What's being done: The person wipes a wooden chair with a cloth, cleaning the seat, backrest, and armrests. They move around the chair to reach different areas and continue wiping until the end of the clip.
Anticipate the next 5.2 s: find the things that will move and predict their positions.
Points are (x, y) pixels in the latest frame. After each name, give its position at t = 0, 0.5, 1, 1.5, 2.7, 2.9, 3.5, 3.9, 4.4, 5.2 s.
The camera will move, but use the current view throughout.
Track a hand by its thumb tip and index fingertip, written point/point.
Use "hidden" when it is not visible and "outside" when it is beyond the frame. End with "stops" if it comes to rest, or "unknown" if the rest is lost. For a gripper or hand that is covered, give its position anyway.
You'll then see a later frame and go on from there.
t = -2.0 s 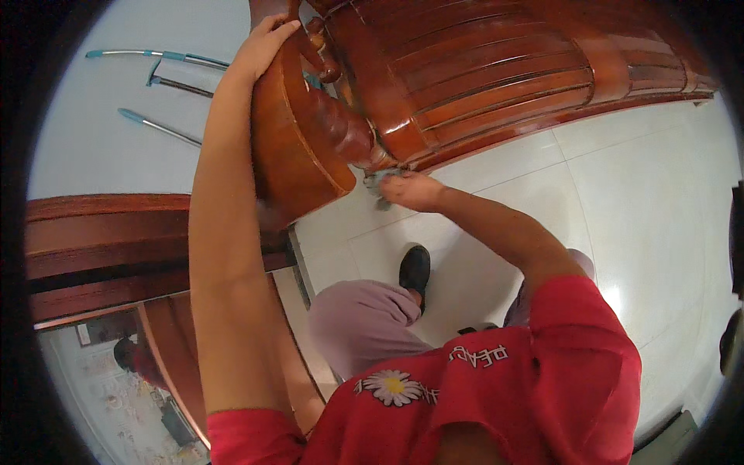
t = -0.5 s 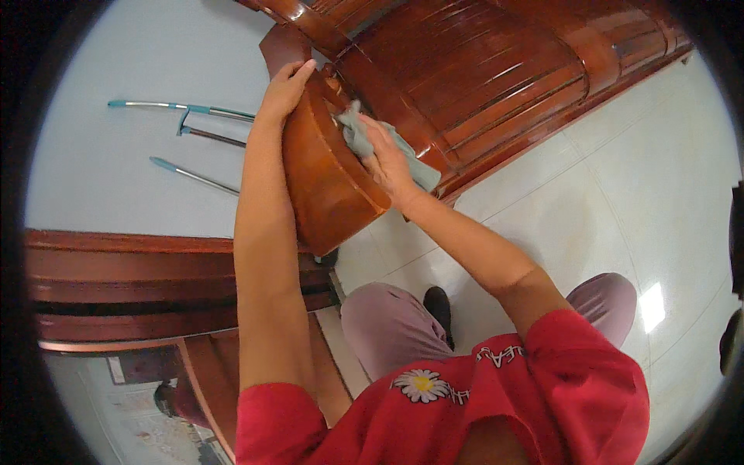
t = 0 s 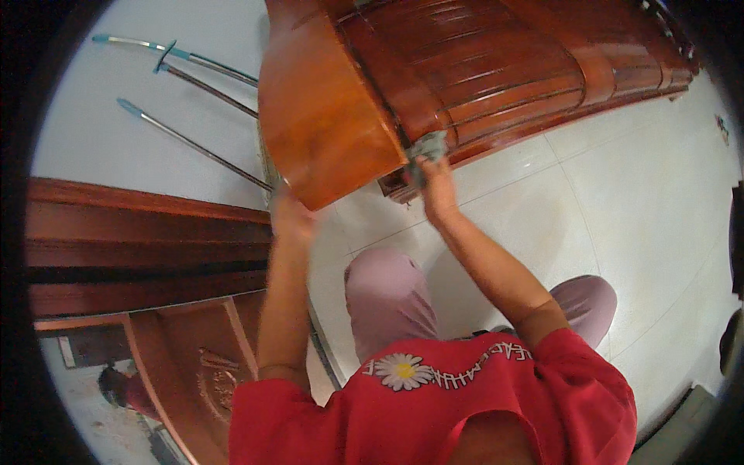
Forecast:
gray-green cloth: (425, 152) (376, 167) (373, 126) (353, 80) (368, 119) (344, 72) (334, 57) (367, 100) (372, 123) (367, 166)
left hand: (277, 169)/(298, 163) (356, 160)/(362, 150) (384, 133)/(372, 118) (368, 86)/(356, 73) (380, 127)/(373, 113) (360, 78)/(352, 68) (350, 53)/(351, 50) (377, 103)/(369, 93) (393, 146)/(392, 135) (371, 161)/(367, 155)
right hand: (410, 163)/(411, 155) (439, 57)/(434, 32) (309, 97)/(342, 45) (332, 138)/(350, 87) (326, 160)/(334, 84) (329, 161)/(339, 85) (334, 160)/(348, 70) (329, 146)/(341, 64) (317, 123)/(345, 50) (256, 122)/(262, 88)

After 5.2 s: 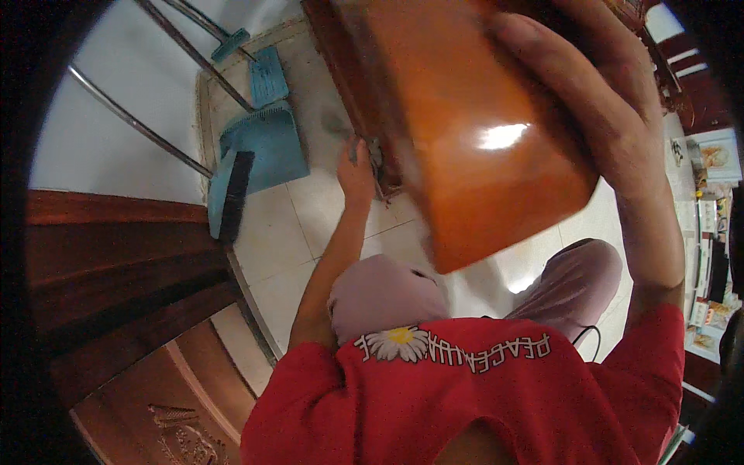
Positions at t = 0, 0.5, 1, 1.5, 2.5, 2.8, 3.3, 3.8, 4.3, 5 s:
gray-green cloth: (363, 146) (499, 187) (575, 167) (573, 78) (639, 134) (577, 140) (620, 134) (592, 140) (643, 136) (637, 140)
left hand: (373, 141)/(361, 132) (467, 148)/(505, 174) (543, 136)/(537, 137) (513, 64)/(493, 47) (596, 90)/(583, 65) (591, 86)/(578, 61) (591, 89)/(584, 67) (590, 86)/(583, 64) (594, 92)/(585, 69) (594, 91)/(588, 70)
right hand: (533, 10)/outside (565, 144)/(525, 141) (604, 160)/(590, 160) (564, 114)/(563, 97) (625, 128)/(632, 129) (568, 147)/(573, 142) (616, 139)/(617, 135) (592, 143)/(592, 138) (641, 131)/(637, 130) (633, 131)/(630, 132)

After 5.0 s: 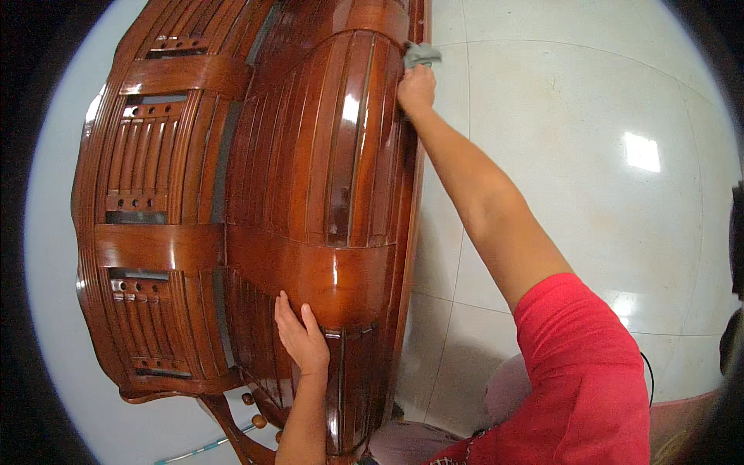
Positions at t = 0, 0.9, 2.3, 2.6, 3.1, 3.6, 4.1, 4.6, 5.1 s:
gray-green cloth: (420, 57) (396, 345) (389, 439) (383, 427) (385, 410) (379, 426) (398, 343) (429, 192) (359, 426)
left hand: (304, 307)/(282, 294) (311, 317)/(285, 292) (298, 369)/(277, 353) (295, 364)/(277, 351) (295, 367)/(278, 352) (295, 368)/(278, 354) (292, 370)/(278, 356) (290, 369)/(277, 355) (285, 372)/(274, 359)
right hand: (402, 71)/(407, 73) (390, 349)/(396, 345) (400, 442)/(391, 438) (402, 432)/(389, 429) (394, 410)/(382, 408) (394, 432)/(384, 434) (409, 335)/(398, 336) (424, 192)/(427, 177) (353, 413)/(336, 408)

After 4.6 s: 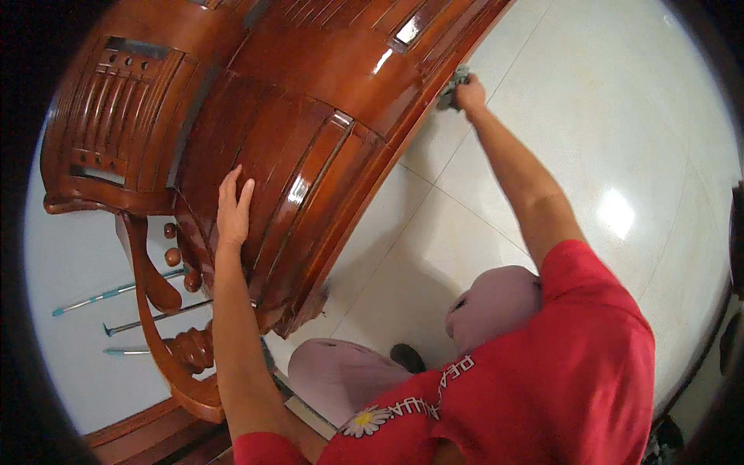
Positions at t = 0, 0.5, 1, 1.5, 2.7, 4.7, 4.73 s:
gray-green cloth: (453, 90) (306, 265) (316, 52) (293, 68) (286, 31) outside outside
left hand: (247, 184)/(236, 170) (239, 187)/(230, 175) (231, 199)/(233, 199) (240, 195)/(231, 197) (242, 116)/(253, 126) (265, 125)/(272, 137) (266, 125)/(272, 138)
right hand: (450, 86)/(457, 78) (308, 241)/(287, 233) (331, 49)/(324, 42) (293, 81)/(296, 73) (292, 33)/(288, 28) (299, 0)/outside (291, 15)/(288, 13)

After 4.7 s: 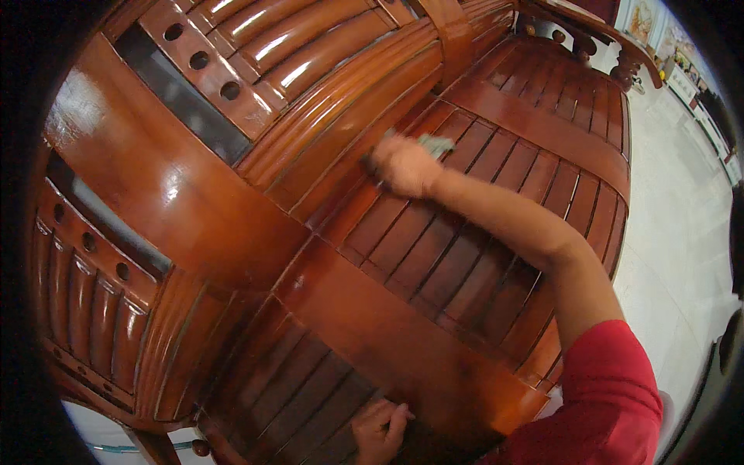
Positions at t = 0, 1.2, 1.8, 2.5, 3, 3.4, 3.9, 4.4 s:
gray-green cloth: (428, 148) (316, 286) (244, 353) (308, 284) (284, 397) (249, 374) (246, 372) (240, 376)
left hand: (392, 404)/(399, 416) (470, 360)/(461, 340) (473, 375)/(469, 354) (471, 374)/(469, 357) (523, 402)/(523, 394) (517, 399)/(517, 392) stops
right hand: (388, 171)/(380, 161) (283, 310)/(268, 293) (239, 380)/(224, 374) (290, 312)/(267, 294) (298, 443)/(269, 434) (245, 405)/(232, 404) (241, 410)/(228, 405) (228, 410)/(215, 401)

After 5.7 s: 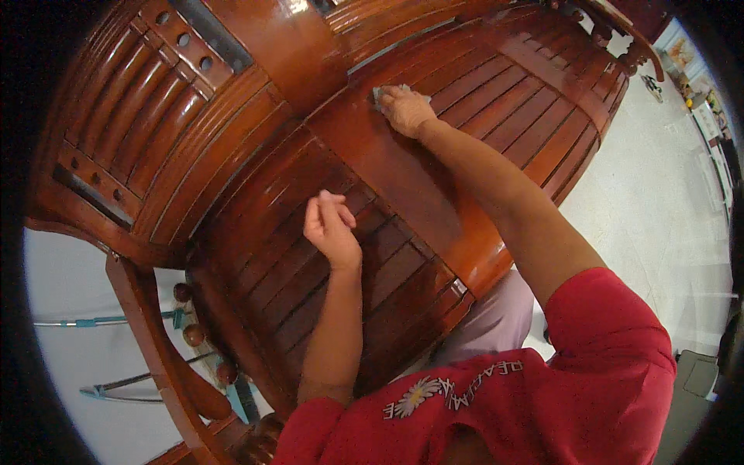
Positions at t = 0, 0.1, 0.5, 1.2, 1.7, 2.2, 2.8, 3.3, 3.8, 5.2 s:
gray-green cloth: (386, 98) (386, 111) (496, 233) (356, 189) (515, 144) (532, 129) (565, 128) (560, 149) (572, 159) (534, 212)
left hand: (322, 192)/(341, 204) (301, 197)/(321, 205) (303, 191)/(322, 200) (297, 195)/(313, 200) (318, 192)/(332, 202) (466, 138)/(452, 120) (450, 140)/(439, 122) (522, 103)/(490, 89) (523, 95)/(492, 84) (533, 97)/(506, 86)
right hand: (387, 111)/(383, 101) (390, 127)/(387, 116) (513, 255)/(501, 237) (340, 216)/(324, 191) (521, 150)/(517, 131) (539, 143)/(534, 125) (567, 146)/(567, 131) (565, 166)/(565, 156) (578, 176)/(571, 163) (542, 234)/(538, 223)

